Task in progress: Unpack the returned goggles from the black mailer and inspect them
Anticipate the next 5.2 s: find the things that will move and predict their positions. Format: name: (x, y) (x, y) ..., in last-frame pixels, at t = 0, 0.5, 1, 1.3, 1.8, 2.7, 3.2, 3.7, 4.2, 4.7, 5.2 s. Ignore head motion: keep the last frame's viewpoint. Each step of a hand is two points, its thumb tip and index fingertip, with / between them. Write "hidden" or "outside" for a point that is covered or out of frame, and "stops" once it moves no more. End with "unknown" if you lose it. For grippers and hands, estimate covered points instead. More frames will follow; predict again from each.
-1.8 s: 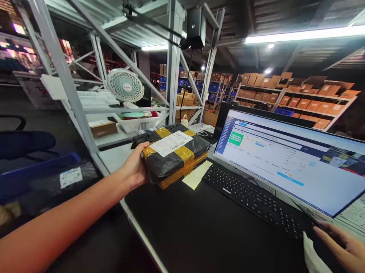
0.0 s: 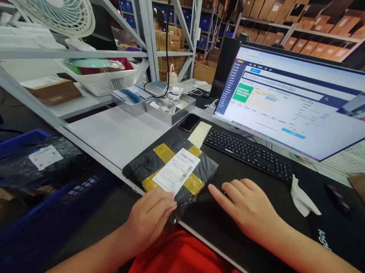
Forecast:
black plastic mailer with yellow tape: (174, 171) (176, 170) (176, 169) (177, 168) (176, 168) (178, 164) (180, 165) (180, 164) (180, 169) (178, 169) (174, 164)
slim black utility knife: (220, 193) (229, 181) (216, 199) (212, 192) (234, 178) (218, 192) (234, 167) (224, 175) (242, 172) (227, 187) (239, 176)
left hand: (169, 203)/(177, 207) (181, 206)/(178, 197) (179, 197)/(175, 205) (178, 193)/(174, 204) (178, 194)/(173, 203) (183, 184)/(179, 192) (183, 179)/(175, 190) (180, 178)/(170, 191) (165, 154)/(154, 162) (178, 183)/(195, 174) (192, 183)/(191, 172)
right hand: (228, 195)/(212, 185) (248, 185)/(239, 175) (235, 201)/(222, 191) (231, 194)/(218, 184) (248, 183)/(241, 172) (239, 194)/(228, 184) (251, 172)/(238, 164) (239, 179)/(231, 170) (255, 177)/(247, 169) (242, 189)/(232, 179) (252, 181)/(243, 172)

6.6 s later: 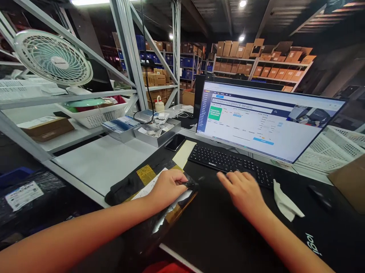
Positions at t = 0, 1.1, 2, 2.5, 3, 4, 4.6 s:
black plastic mailer with yellow tape: (154, 199) (162, 190) (166, 203) (164, 205) (170, 198) (170, 192) (169, 186)
slim black utility knife: (217, 178) (223, 195) (217, 173) (213, 191) (232, 181) (252, 193) (252, 193)
silver and red goggles box: hidden hidden hidden hidden hidden (185, 232) (186, 223)
left hand: (184, 188)/(187, 191) (188, 210)/(194, 217) (173, 250)/(187, 235) (172, 257)/(186, 241) (181, 237)/(191, 228) (192, 201)/(198, 210) (193, 195)/(195, 200)
right hand: (236, 180)/(223, 174) (239, 187)/(225, 186) (205, 196)/(206, 187) (206, 220)/(203, 206) (233, 179)/(233, 176) (202, 242)/(205, 232) (206, 231)/(209, 233)

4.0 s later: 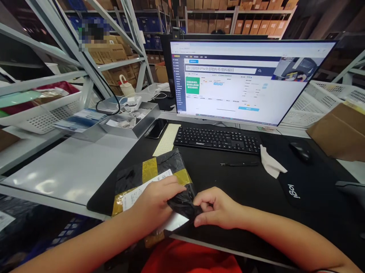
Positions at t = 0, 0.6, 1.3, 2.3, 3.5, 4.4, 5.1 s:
black plastic mailer with yellow tape: (149, 188) (147, 182) (156, 186) (156, 191) (160, 188) (160, 185) (162, 180)
slim black utility knife: (240, 164) (240, 164) (240, 164) (240, 164) (239, 161) (209, 171) (204, 168)
silver and red goggles box: (176, 221) (176, 212) (178, 203) (174, 208) stops
left hand: (177, 191)/(185, 197) (178, 184)/(181, 188) (157, 166)/(169, 168) (173, 185)/(177, 165) (160, 185)/(173, 175) (174, 176)/(180, 178) (180, 177)/(184, 174)
right hand: (192, 230)/(196, 215) (194, 218)/(200, 216) (201, 233)/(214, 215) (184, 168)/(181, 168) (240, 165)/(235, 166) (211, 171)/(200, 168) (211, 161)/(201, 159)

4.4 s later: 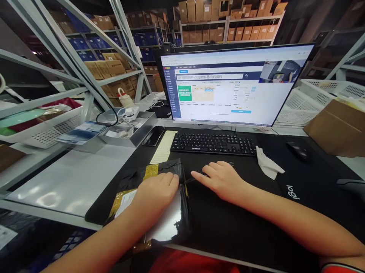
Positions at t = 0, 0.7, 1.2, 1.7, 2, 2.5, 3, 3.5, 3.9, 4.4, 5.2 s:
black plastic mailer with yellow tape: (153, 193) (153, 188) (155, 184) (154, 180) (156, 180) (157, 181) (156, 189) (161, 195) (141, 210) (141, 210) (151, 202)
slim black utility knife: (201, 176) (196, 174) (197, 169) (200, 160) (198, 160) (199, 149) (207, 143) (214, 174) (219, 172) stops
silver and red goggles box: (168, 220) (168, 220) (168, 220) (168, 220) (168, 220) (168, 220) (170, 206) (179, 209) (174, 217) (167, 228) (159, 208)
silver and red goggles box: hidden hidden hidden hidden (142, 219) (142, 219) (136, 225) (140, 236) (107, 258) (120, 234) (133, 210)
left hand: (167, 183)/(173, 185) (171, 184)/(176, 180) (172, 181)/(178, 178) (167, 179)/(176, 174) (163, 172)/(171, 168) (159, 170)/(167, 164) (161, 168)/(168, 165) (146, 212)/(145, 178) (119, 247)/(102, 242) (116, 264)/(117, 261) (109, 264)/(120, 258)
right hand: (204, 176)/(193, 173) (204, 166)/(195, 165) (201, 166)/(193, 168) (198, 162)/(192, 164) (203, 151)/(195, 153) (204, 143)/(196, 144) (207, 142)/(202, 138) (206, 186)/(202, 179) (122, 238)/(105, 234) (103, 248)/(114, 240) (122, 175)/(123, 175)

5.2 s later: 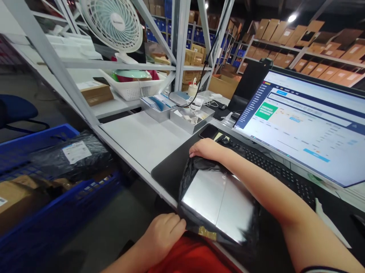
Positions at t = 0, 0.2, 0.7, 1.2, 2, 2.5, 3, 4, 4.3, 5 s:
black plastic mailer with yellow tape: (218, 193) (217, 193) (217, 183) (221, 182) (218, 177) (221, 185) (217, 182) (230, 183) (231, 163) (220, 153)
silver and red goggles box: (237, 211) (237, 211) (237, 211) (237, 211) (237, 211) (243, 215) (239, 214) (251, 174) (251, 156) (241, 144)
silver and red goggles box: (205, 194) (205, 194) (205, 194) (205, 194) (205, 194) (207, 196) (206, 195) (218, 159) (225, 142) (228, 137)
left hand: (182, 226)/(185, 226) (183, 221)/(185, 223) (200, 232)/(207, 230) (217, 241)/(213, 232) (227, 254)/(232, 254) (213, 258)/(223, 252) (222, 251)/(218, 233) (236, 190)/(234, 199) (245, 178)/(249, 176) (251, 172)/(260, 166)
right hand: (192, 154)/(191, 155) (191, 155)/(191, 154) (219, 209)/(213, 199) (249, 255)/(251, 248) (249, 251)/(249, 259) (252, 269)/(258, 270) (242, 234)/(237, 211) (254, 153)/(267, 166) (251, 143)/(262, 156) (244, 139)/(253, 149)

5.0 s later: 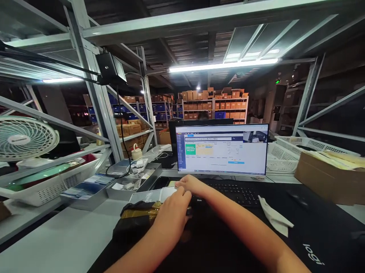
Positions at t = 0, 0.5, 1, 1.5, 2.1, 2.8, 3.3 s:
black plastic mailer with yellow tape: (149, 215) (149, 214) (148, 225) (139, 241) (134, 257) (151, 252) (166, 261)
silver and red goggles box: (169, 193) (168, 193) (176, 198) (175, 207) (189, 202) (202, 228) (217, 257)
silver and red goggles box: (146, 197) (147, 197) (141, 212) (141, 212) (141, 212) (141, 212) (158, 218)
left hand: (183, 217)/(189, 205) (190, 213)/(188, 210) (178, 219)/(180, 227) (145, 266)/(149, 247) (119, 244)/(127, 217) (118, 260)/(124, 227) outside/(149, 251)
right hand: (175, 185)/(183, 191) (176, 185)/(183, 190) (175, 183)/(184, 189) (175, 198)/(174, 185) (211, 198)/(213, 165) unknown

